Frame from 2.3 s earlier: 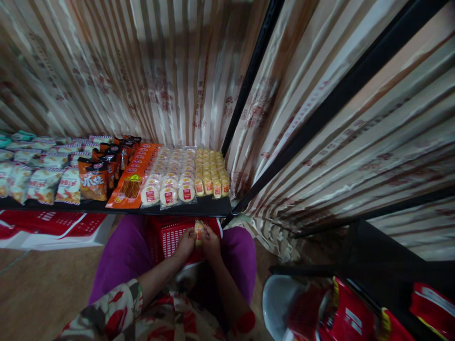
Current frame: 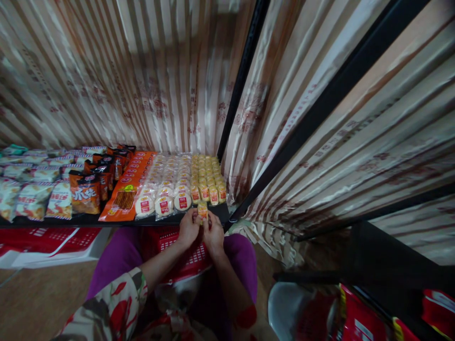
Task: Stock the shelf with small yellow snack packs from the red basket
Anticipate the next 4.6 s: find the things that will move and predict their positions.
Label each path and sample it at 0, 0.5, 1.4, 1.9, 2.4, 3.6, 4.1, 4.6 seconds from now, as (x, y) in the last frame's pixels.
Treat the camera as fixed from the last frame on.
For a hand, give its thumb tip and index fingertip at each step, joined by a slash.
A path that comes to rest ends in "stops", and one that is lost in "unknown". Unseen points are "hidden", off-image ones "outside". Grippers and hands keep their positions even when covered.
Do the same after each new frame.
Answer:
small yellow snack pack: (203, 211) (205, 206) (205, 200) (205, 198) stops
left hand: (199, 216)/(201, 213) (200, 210)/(202, 207) (201, 204)/(201, 200) (202, 202)/(202, 199) (203, 201)/(203, 197) (204, 202)/(203, 205) stops
right hand: (207, 218)/(206, 212) (208, 214)/(209, 206) (212, 204)/(218, 193) stops

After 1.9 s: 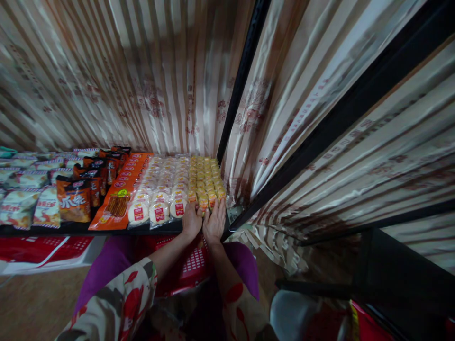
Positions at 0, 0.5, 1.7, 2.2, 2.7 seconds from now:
left hand: (200, 209)/(200, 205) (201, 208)/(201, 203) (202, 209)/(201, 212) stops

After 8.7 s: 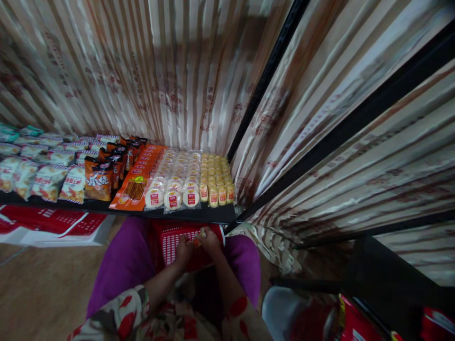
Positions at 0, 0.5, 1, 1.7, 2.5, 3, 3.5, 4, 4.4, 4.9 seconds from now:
small yellow snack pack: (198, 240) (198, 243) (199, 239) (201, 231) (202, 223) (204, 214) (205, 204) (205, 200) stops
left hand: (191, 243)/(192, 241) (195, 245)/(193, 245) (200, 242)/(196, 241) (200, 236)/(198, 234) (198, 231)/(198, 230) (200, 221)/(200, 219) (201, 211)/(202, 210) (201, 207)/(201, 205) (202, 203)/(200, 203) (202, 201)/(201, 201)
right hand: (199, 235)/(200, 234) (199, 232)/(198, 234) (204, 226)/(201, 229) (204, 229)/(205, 221) (206, 225)/(206, 219) (209, 217)/(208, 209) (211, 214)/(210, 202) (210, 211)/(210, 198) (210, 210)/(209, 199) (218, 207)/(214, 200)

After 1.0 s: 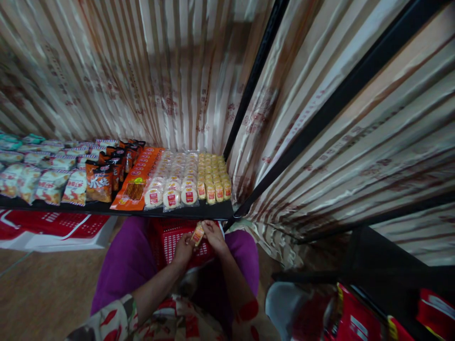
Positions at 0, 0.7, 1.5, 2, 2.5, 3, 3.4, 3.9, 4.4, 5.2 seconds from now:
small yellow snack pack: (198, 235) (199, 227) (201, 219) (202, 210) (203, 201) (203, 197) (203, 196) (204, 194) stops
left hand: (199, 238)/(196, 237) (199, 232)/(196, 231) (197, 227)/(197, 226) (198, 217)/(199, 216) (199, 208)/(200, 207) (199, 205)/(199, 203) (200, 201)/(198, 200) (200, 199)/(198, 199) (202, 200)/(203, 203) (202, 196)/(201, 186)
right hand: (202, 222)/(200, 226) (202, 225)/(203, 218) (204, 221)/(204, 216) (207, 213)/(206, 206) (209, 210)/(207, 199) (207, 208)/(208, 196) (208, 206)/(206, 196) (215, 203)/(212, 197) (208, 191)/(219, 181) (206, 191)/(217, 182)

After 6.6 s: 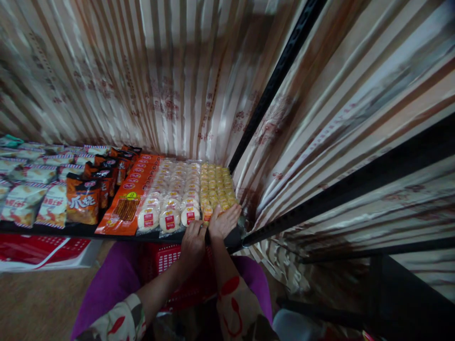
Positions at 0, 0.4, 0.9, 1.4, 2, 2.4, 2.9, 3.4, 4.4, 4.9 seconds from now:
left hand: (203, 233)/(209, 225) (192, 233)/(200, 225) (205, 217)/(206, 204) (216, 208)/(213, 195) (204, 197)/(206, 191) (225, 197)/(225, 189) (228, 200)/(230, 193) (233, 199)/(235, 192) stops
right hand: (221, 207)/(238, 205) (221, 207)/(238, 205) (221, 207)/(238, 205) (222, 208)/(238, 205) (228, 211)/(240, 205) (232, 208)/(243, 202) (227, 208)/(239, 203) (228, 210)/(241, 204) (212, 215)/(239, 206) (211, 216)/(238, 208)

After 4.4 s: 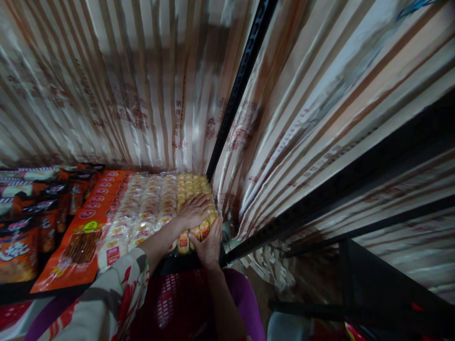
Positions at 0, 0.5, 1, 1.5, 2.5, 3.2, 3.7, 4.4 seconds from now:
left hand: (209, 211)/(212, 204) (210, 213)/(212, 203) (191, 218)/(193, 208) (181, 216)/(182, 205) (198, 215)/(198, 202) (199, 201)/(196, 192) (195, 193)/(193, 184) (194, 193)/(194, 184)
right hand: (191, 233)/(218, 217) (189, 234)/(217, 220) (193, 233)/(219, 221) (199, 235)/(200, 241) (198, 229)/(217, 217) (198, 229)/(214, 216) (198, 232)/(216, 218) (198, 186)/(198, 178)

